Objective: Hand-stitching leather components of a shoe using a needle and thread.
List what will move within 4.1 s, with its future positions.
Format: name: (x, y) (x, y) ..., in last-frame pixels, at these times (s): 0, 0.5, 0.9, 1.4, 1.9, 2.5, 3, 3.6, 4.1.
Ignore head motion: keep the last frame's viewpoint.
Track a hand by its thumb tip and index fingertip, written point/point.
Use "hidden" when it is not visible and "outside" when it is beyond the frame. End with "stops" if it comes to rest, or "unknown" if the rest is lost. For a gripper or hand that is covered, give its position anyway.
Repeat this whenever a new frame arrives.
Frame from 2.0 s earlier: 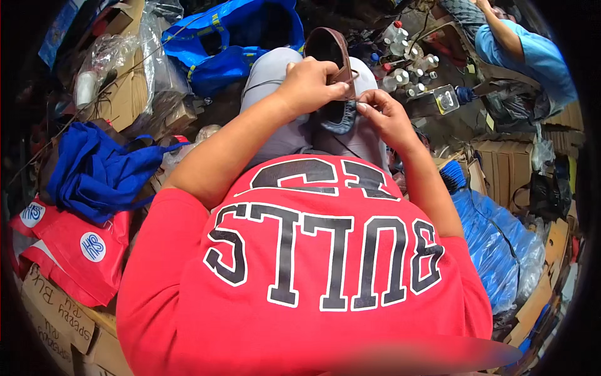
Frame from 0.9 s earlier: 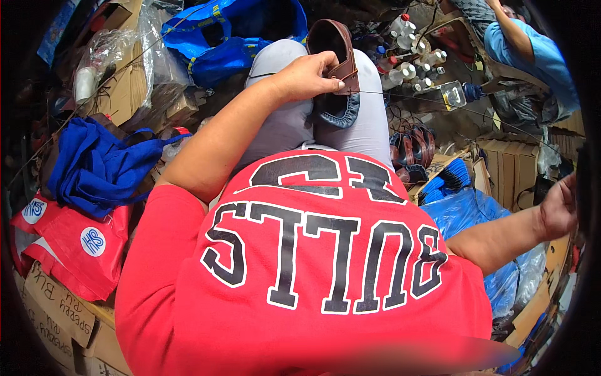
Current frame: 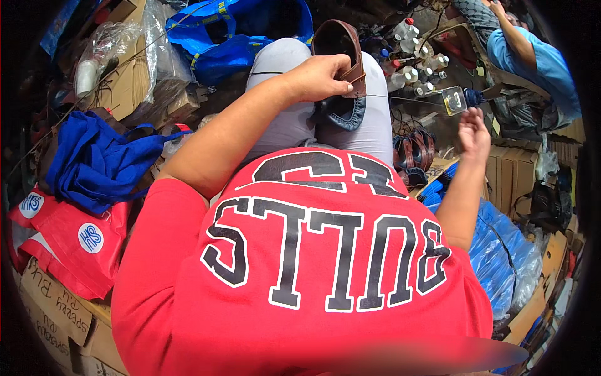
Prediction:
brown and navy leather shoe upper: (342, 75) (339, 76) (339, 76) (340, 77) (344, 77) (334, 77) (337, 103) stops
needle with dark thread: (418, 101) (439, 117) (355, 91) (360, 93) (359, 88) (291, 77) (315, 69) (341, 87) (414, 81)
left hand: (348, 89)/(341, 79) (343, 88)/(334, 81) (344, 91)/(335, 84) (330, 88)/(349, 76) (340, 84)/(356, 80) (247, 51)/(252, 49) (297, 60)/(298, 52) (335, 114)/(312, 111) (412, 65)/(423, 61)
right hand: (476, 113)/(475, 107) (496, 134)/(499, 125) (371, 100)/(364, 92) (374, 102)/(369, 96) (363, 94)/(364, 86) (360, 96)/(364, 78) (335, 86)/(333, 56) (360, 96)/(352, 81) (442, 95)/(440, 85)

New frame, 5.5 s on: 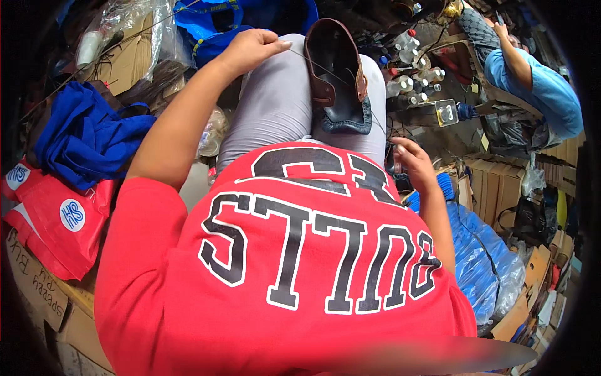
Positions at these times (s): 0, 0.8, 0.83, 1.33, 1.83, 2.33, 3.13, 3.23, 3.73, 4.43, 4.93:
brown and navy leather shoe upper: (338, 77) (338, 77) (338, 77) (338, 77) (338, 77) (338, 77) (343, 82) (339, 80) (333, 70) (272, 55) (274, 63)
needle with dark thread: (315, 64) (380, 128) (374, 118) (392, 124) (367, 135) (296, 45) (291, 107) (249, 90) (299, 77) (282, 71) (283, 55)
left hand: (288, 50)/(275, 54) (397, 125)/(398, 113) (416, 90)/(415, 79) (378, 114)/(403, 101) (329, 154)/(308, 125) (245, 0)/(215, 11) (216, 156)/(210, 139) (159, 93)/(150, 104) (287, 61)/(290, 34) (274, 77)/(274, 66) (278, 83)/(278, 77)
right hand: (400, 153)/(396, 144) (386, 143)/(378, 128) (381, 140)/(373, 126) (420, 121)/(402, 118) (383, 145)/(368, 139) (396, 151)/(397, 167) (359, 93)/(380, 95) (350, 96)/(373, 96) (364, 72)/(360, 83) (306, 61)/(304, 68) (359, 24)/(351, 32)

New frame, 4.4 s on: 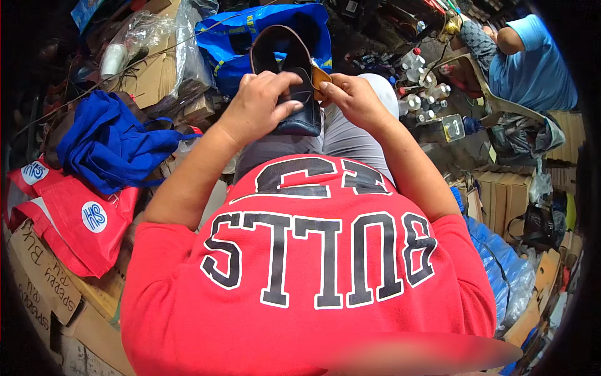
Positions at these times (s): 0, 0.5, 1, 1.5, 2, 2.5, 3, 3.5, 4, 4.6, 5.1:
brown and navy leather shoe upper: (289, 79) (294, 78) (292, 73) (291, 72) (296, 67) (301, 64) (305, 66) (303, 64) (295, 65) (286, 68) (283, 71)
needle with dark thread: (300, 94) (300, 80) (302, 78) (302, 78) (305, 69) (315, 79) (318, 83) (314, 85) (307, 83) (298, 82) (298, 86)
blue-handled scissors: hidden hidden hidden hidden hidden (410, 75) (365, 116) (350, 105) (341, 104) (408, 69) hidden
left hand: (293, 100)/(293, 90) (296, 105)/(296, 100) (299, 100)/(294, 102) (304, 103)/(297, 99) (302, 90)/(302, 87) (309, 87)/(309, 81) (313, 88)/(313, 84) (312, 91)/(313, 86) unknown
right hand: (321, 85)/(319, 91) (367, 47)/(360, 56) (387, 39)/(394, 30) (394, 36)/(399, 31) (395, 40)/(398, 34) (404, 91)/(406, 74) (383, 125)/(359, 125) (355, 117)/(347, 114) (341, 119)/(338, 109) (408, 79)/(406, 67) (390, 36)/(396, 32)

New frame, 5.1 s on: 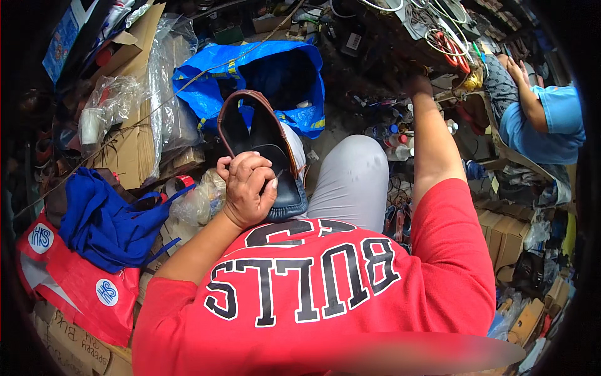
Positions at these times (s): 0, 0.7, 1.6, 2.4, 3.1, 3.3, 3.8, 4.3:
brown and navy leather shoe upper: (263, 153) (293, 154) (338, 205) stops
needle with dark thread: (279, 174) (300, 188) (358, 199) (378, 194) (381, 172) (372, 168) (372, 164) (376, 159)
left hand: (272, 183)/(270, 179) (293, 189)/(289, 187) (352, 202)/(352, 203) (369, 205)/(399, 198) (373, 170)/(366, 171) (369, 173)/(360, 173) (367, 175)/(357, 174) (367, 159)/(366, 157)
right hand: (396, 73)/(404, 66) (307, 128)/(293, 87) (360, 209)/(351, 178) (379, 211)/(370, 202) (402, 172)/(388, 153) (377, 181)/(368, 160) (378, 167)/(370, 157) (380, 173)/(375, 164)

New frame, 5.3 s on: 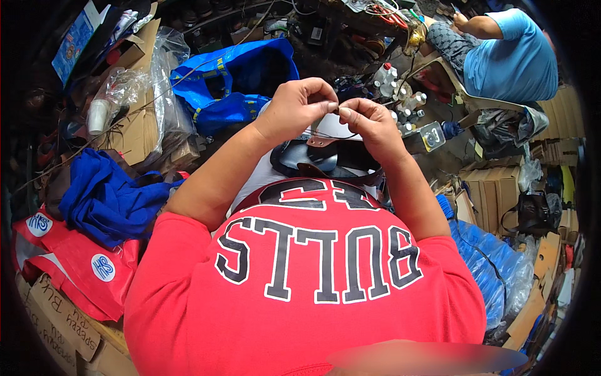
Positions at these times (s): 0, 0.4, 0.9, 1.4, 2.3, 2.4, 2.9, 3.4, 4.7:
brown and navy leather shoe upper: (324, 158) (324, 158) (324, 158) (324, 158) (328, 147) (331, 145) (352, 96) (280, 125) (283, 119)
needle with dark thread: (338, 107) (338, 109) (330, 85) (351, 93) (517, 185) (509, 173) (396, 111) (322, 132) (329, 128)
left hand: (335, 107)/(334, 104) (330, 113)/(333, 103) (285, 58)/(284, 54) (249, 55)/(247, 53) (379, 177)/(366, 166) (383, 168)/(375, 168) (358, 88)/(362, 85) (284, 118)/(303, 116) (295, 125)/(304, 113)
right hand: (341, 112)/(338, 111) (348, 105)/(340, 108) (367, 111)/(362, 116) (436, 152)/(434, 154) (536, 191)/(530, 193) (527, 174)/(523, 173) (418, 114)/(404, 112) (316, 139)/(327, 138) (330, 135)/(341, 143)

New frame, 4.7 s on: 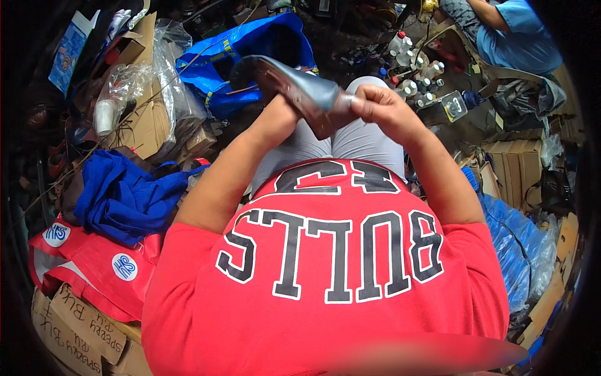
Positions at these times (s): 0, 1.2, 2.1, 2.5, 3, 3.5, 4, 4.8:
brown and navy leather shoe upper: (300, 94) (346, 116) (346, 119) (350, 119) (353, 120) (357, 117) (346, 116) (346, 113)
needle with dark thread: (352, 100) hidden hidden hidden hidden hidden (341, 107) (422, 108)
left hand: (314, 98)/(323, 86) (334, 88)/(353, 96) (336, 93)/(353, 104) (343, 93)/(360, 107) (347, 95)/(361, 106) (350, 91)/(367, 106) (341, 83)/(361, 93) (355, 97)/(361, 98)
right hand: (353, 106)/(366, 115) (362, 107)/(356, 109) (359, 125)/(351, 120) (360, 128)/(348, 118) (359, 125)/(345, 112) (364, 120)/(352, 106) (356, 111)/(354, 104) (539, 104)/(537, 82)

